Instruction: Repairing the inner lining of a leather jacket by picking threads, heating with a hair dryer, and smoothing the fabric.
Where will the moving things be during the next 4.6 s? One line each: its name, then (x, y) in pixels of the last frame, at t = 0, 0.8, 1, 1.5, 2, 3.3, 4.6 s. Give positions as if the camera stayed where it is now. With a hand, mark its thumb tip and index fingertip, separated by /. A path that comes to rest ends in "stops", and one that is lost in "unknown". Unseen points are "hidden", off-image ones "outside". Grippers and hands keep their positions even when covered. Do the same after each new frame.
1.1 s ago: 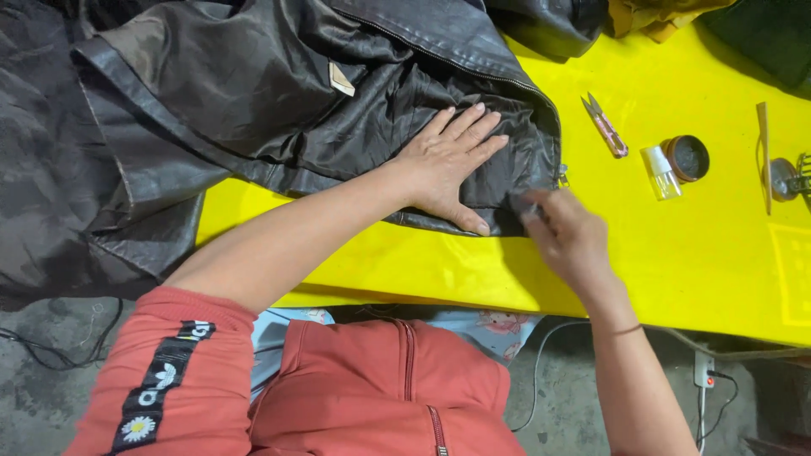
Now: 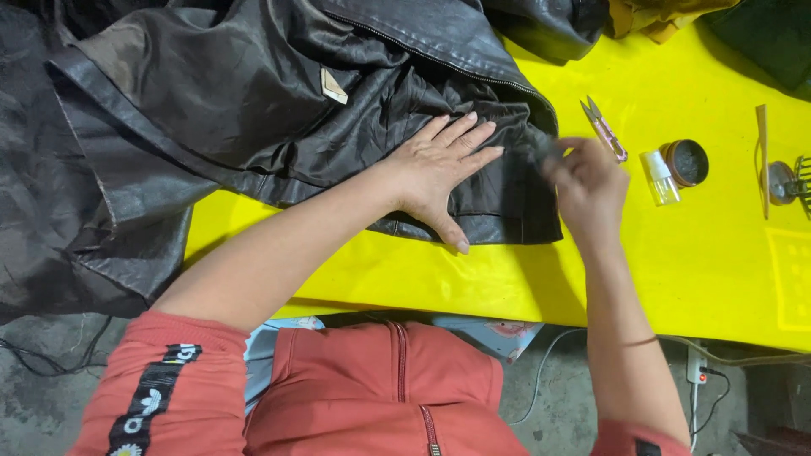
small dark gray wiping pad: (550, 166) (549, 162) (506, 211) (502, 228) (460, 225) (497, 224) (530, 186)
left hand: (466, 256)/(499, 154) (464, 258)/(498, 150) (463, 257)/(498, 149) (463, 255)/(497, 151) (455, 193)/(483, 171) (455, 166)/(480, 149) (456, 175)/(491, 148)
right hand: (542, 169)/(550, 146) (551, 174)/(550, 155) (514, 214)/(517, 200) (515, 238)/(510, 224) (476, 238)/(468, 226) (515, 231)/(498, 213) (542, 189)/(535, 177)

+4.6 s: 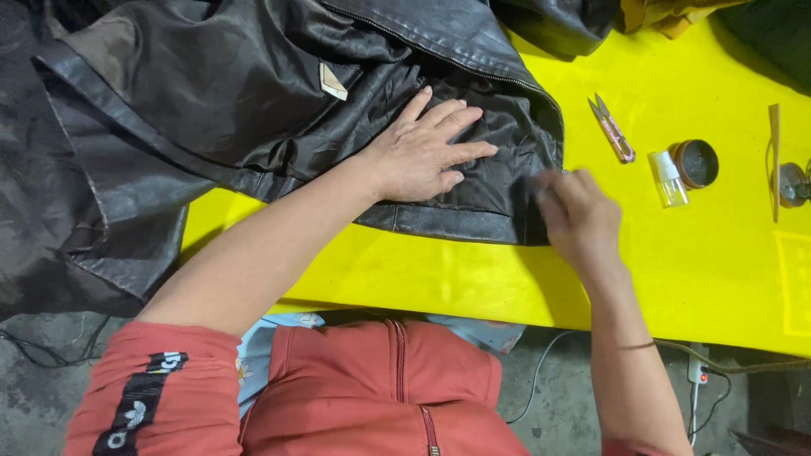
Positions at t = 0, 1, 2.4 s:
small dark gray wiping pad: (535, 186) (506, 207) (532, 217)
left hand: (459, 175)/(495, 147) (456, 161)/(490, 141) (476, 212)/(502, 170)
right hand: (548, 189)/(540, 177) (530, 211)/(516, 199) (543, 224)/(536, 206)

